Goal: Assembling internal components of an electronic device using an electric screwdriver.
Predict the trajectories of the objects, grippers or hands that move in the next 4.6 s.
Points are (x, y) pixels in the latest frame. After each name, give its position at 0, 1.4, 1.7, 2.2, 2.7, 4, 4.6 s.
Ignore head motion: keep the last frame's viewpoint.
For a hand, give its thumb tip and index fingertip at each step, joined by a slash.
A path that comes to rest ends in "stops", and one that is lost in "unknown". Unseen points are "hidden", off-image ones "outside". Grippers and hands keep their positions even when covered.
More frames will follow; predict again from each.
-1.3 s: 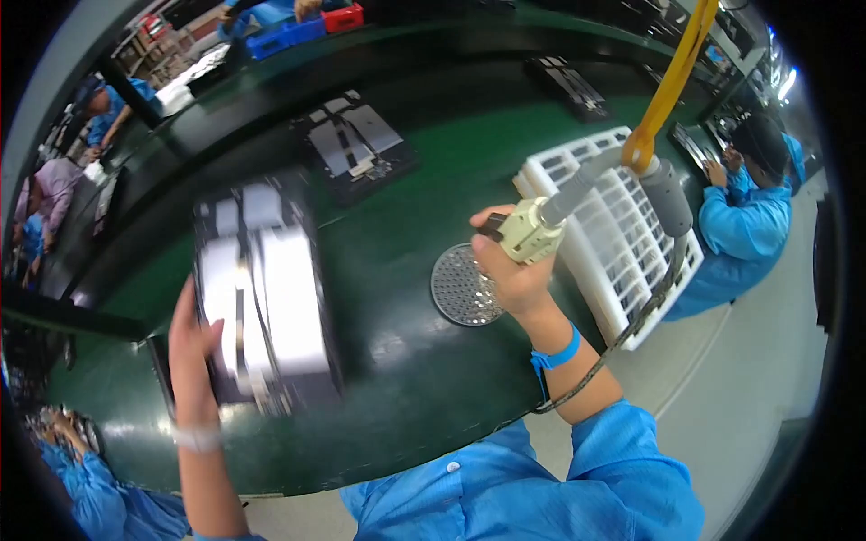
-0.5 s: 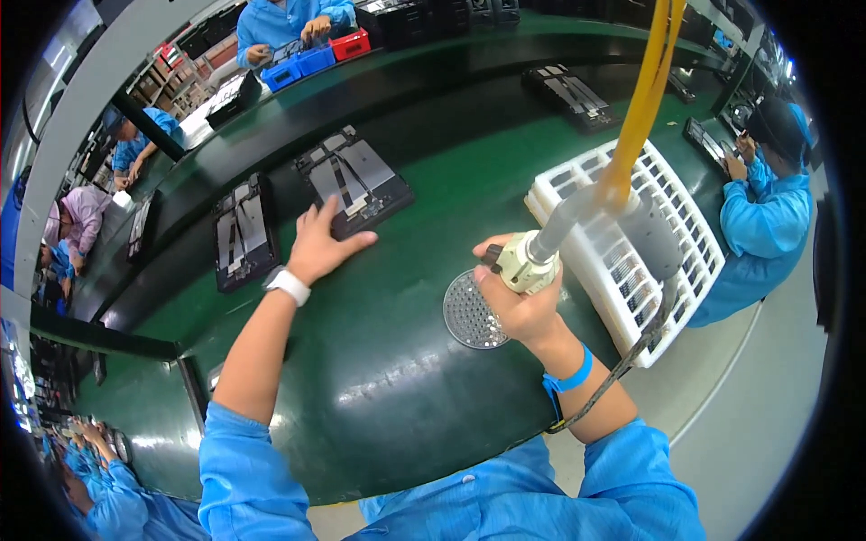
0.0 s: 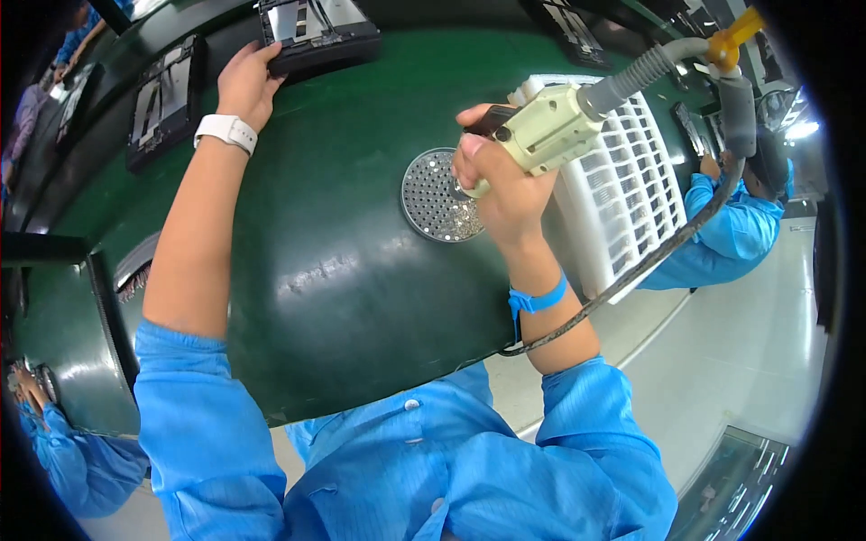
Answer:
pale green electric screwdriver: (548, 131) (588, 184) (582, 181) (563, 191) (570, 192) (456, 112) (437, 118)
black and silver tablet assembly: (318, 27) (337, 184) (339, 184) (339, 184) (333, 191) (360, 324) (355, 323)
left hand: (278, 39)/(269, 38) (324, 289)/(298, 246) (196, 228)/(190, 209) (311, 108)/(313, 83) (361, 87)/(350, 82) (358, 205)/(363, 203) (358, 208)/(361, 204)
right hand: (465, 141)/(470, 121) (507, 182)/(502, 148) (501, 181)/(502, 146) (478, 190)/(492, 160) (483, 189)/(493, 155) (378, 141)/(360, 122) (356, 150)/(353, 128)

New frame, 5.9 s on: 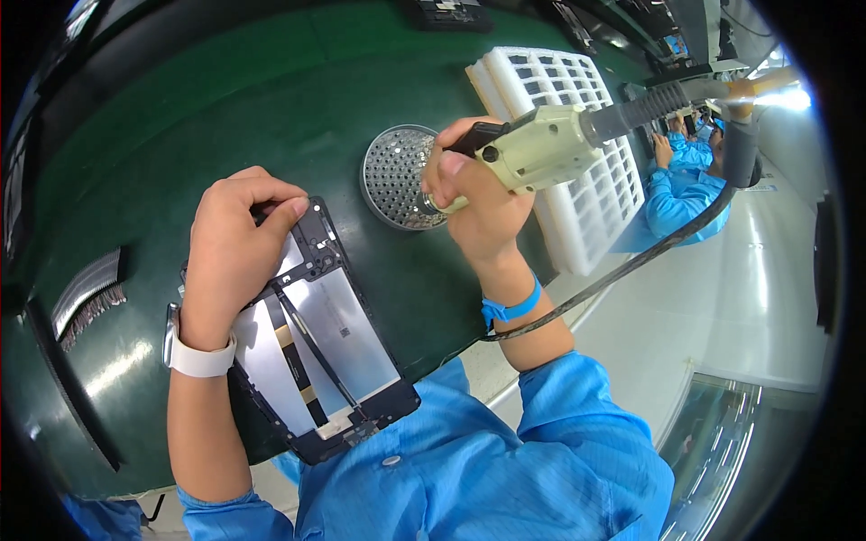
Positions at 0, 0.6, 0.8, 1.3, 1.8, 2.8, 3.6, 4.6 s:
pale green electric screwdriver: (539, 150) (541, 149) (552, 143) (450, 130) (374, 171) (433, 152) (430, 151) (550, 173)
black and silver tablet assembly: (306, 335) (307, 334) (301, 340) (271, 362) (294, 360) (315, 319) (42, 121) (42, 121)
black and silver tablet assembly: (449, 11) (449, 11) (449, 11) (449, 11) (449, 11) (449, 11) (449, 11) (282, 142)
left hand: (299, 207)/(299, 200) (302, 206)/(301, 198) (302, 205)/(301, 197) (306, 205)/(310, 200) (294, 203)/(285, 196) (376, 413)/(382, 379) (247, 56)/(230, 29) (193, 237)/(183, 204)
right hand: (440, 160)/(449, 139) (447, 159)/(449, 136) (455, 150)/(455, 129) (329, 189)/(297, 154) (279, 220)/(273, 191) (388, 165)/(397, 132) (409, 164)/(417, 131) (453, 175)/(458, 142)

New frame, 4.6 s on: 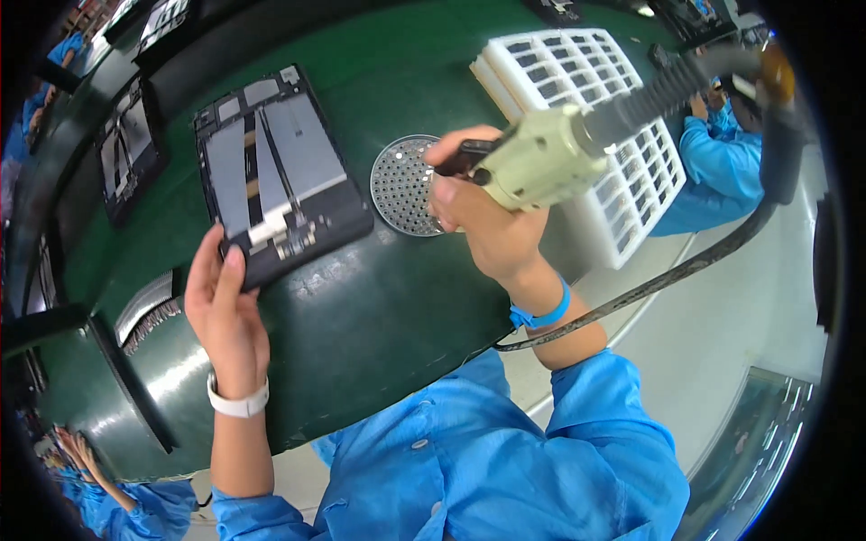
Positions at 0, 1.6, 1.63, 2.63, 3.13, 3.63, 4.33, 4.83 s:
pale green electric screwdriver: (541, 160) (537, 164) (554, 162) (548, 177) (564, 177) (559, 132) (391, 97) (396, 120)
black and silver tablet assembly: (277, 173) (284, 196) (283, 197) (305, 217) (308, 225) (333, 322) (348, 334) (363, 326)
left hand: (230, 253)/(222, 226) (302, 296)/(268, 257) (305, 300)/(270, 263) (260, 140)/(249, 127) (312, 107)/(302, 102) (322, 199)/(316, 192) (329, 212)/(331, 207) (340, 209)/(338, 204)
right hand: (440, 177)/(441, 144) (429, 185)/(430, 155) (446, 181)/(445, 149) (454, 186)/(472, 147) (473, 181)/(478, 148) (437, 150)/(440, 114) (310, 155)/(303, 134) (317, 170)/(314, 147)

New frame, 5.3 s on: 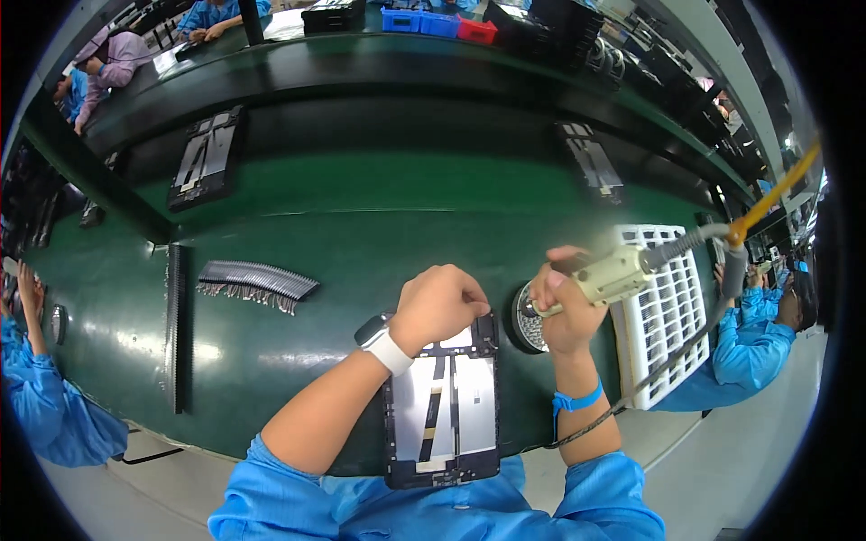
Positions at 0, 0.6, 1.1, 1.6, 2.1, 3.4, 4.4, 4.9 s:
pale green electric screwdriver: (609, 277) (626, 293) (624, 298) (623, 295) (624, 288) (627, 264) (555, 309) (595, 285)
black and silver tablet assembly: (441, 399) (444, 398) (447, 396) (451, 395) (458, 396) (465, 388) (449, 397) (477, 410)
right hand: (549, 275)/(552, 256) (579, 290)/(584, 273) (577, 296)/(581, 275) (572, 290)/(583, 277) (573, 283)/(586, 268) (581, 254)/(583, 241) (486, 317)/(494, 300) (530, 292)/(535, 270)

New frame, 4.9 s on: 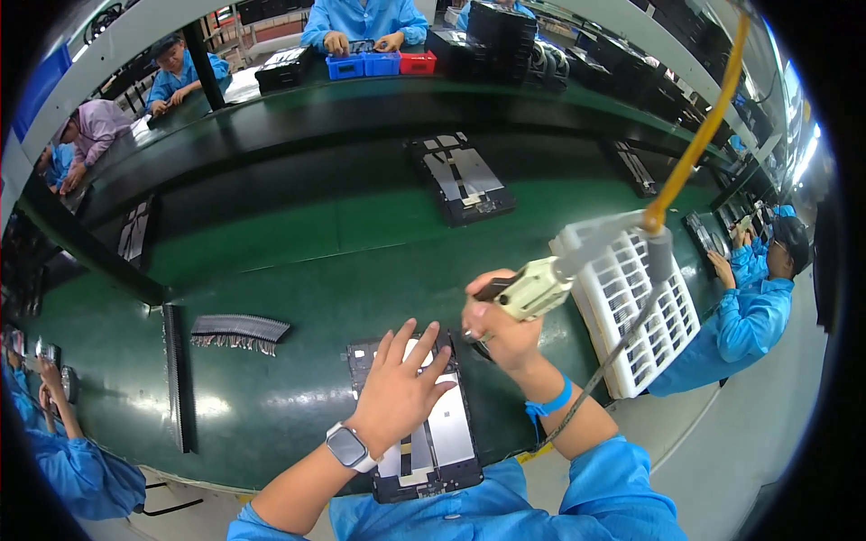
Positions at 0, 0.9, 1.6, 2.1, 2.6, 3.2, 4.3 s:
pale green electric screwdriver: (533, 289) (568, 293) (557, 292) (565, 289) (566, 286) (562, 284) (581, 281)
black and silver tablet assembly: (417, 419) (462, 299) (397, 191) stops
black and silver tablet assembly: (460, 177) (460, 177) (460, 177) (441, 176) (448, 341) (452, 368) (440, 373)
left hand: (449, 384)/(446, 352) (410, 398)/(410, 358) (412, 238)/(398, 199) (383, 189)/(365, 180) (354, 420)/(335, 389) (296, 341)/(300, 318) (428, 288)/(420, 279)
right hand: (469, 308)/(470, 287) (526, 295)/(537, 281) (520, 296)/(534, 279) (529, 294)/(539, 279) (534, 291)/(545, 271) (532, 288)/(539, 272) (538, 286)/(546, 269)

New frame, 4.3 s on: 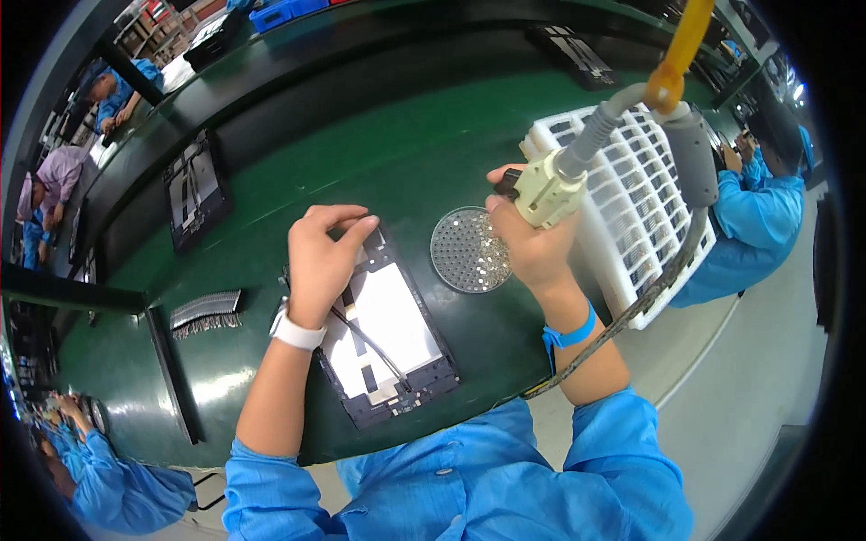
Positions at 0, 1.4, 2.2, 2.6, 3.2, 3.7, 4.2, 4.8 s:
pale green electric screwdriver: (548, 189) (501, 141) (498, 142) (492, 143) (451, 186) (435, 184) (491, 165) (487, 155)
black and silver tablet assembly: (376, 329) (375, 353) (372, 349) (371, 354) (382, 368) stops
left hand: (367, 224)/(359, 215) (381, 244)/(377, 242) (381, 245)/(376, 242) (377, 242)/(380, 241) (382, 264)/(390, 262) (381, 267)/(390, 263) (379, 265)/(385, 261) (381, 264)/(382, 262)
right hand: (489, 202)/(496, 179) (451, 163)/(449, 147) (449, 163)/(447, 149) (421, 167)/(414, 143) (393, 215)/(387, 187) (383, 220)/(370, 196) (420, 187)/(413, 154) (432, 175)/(431, 163)

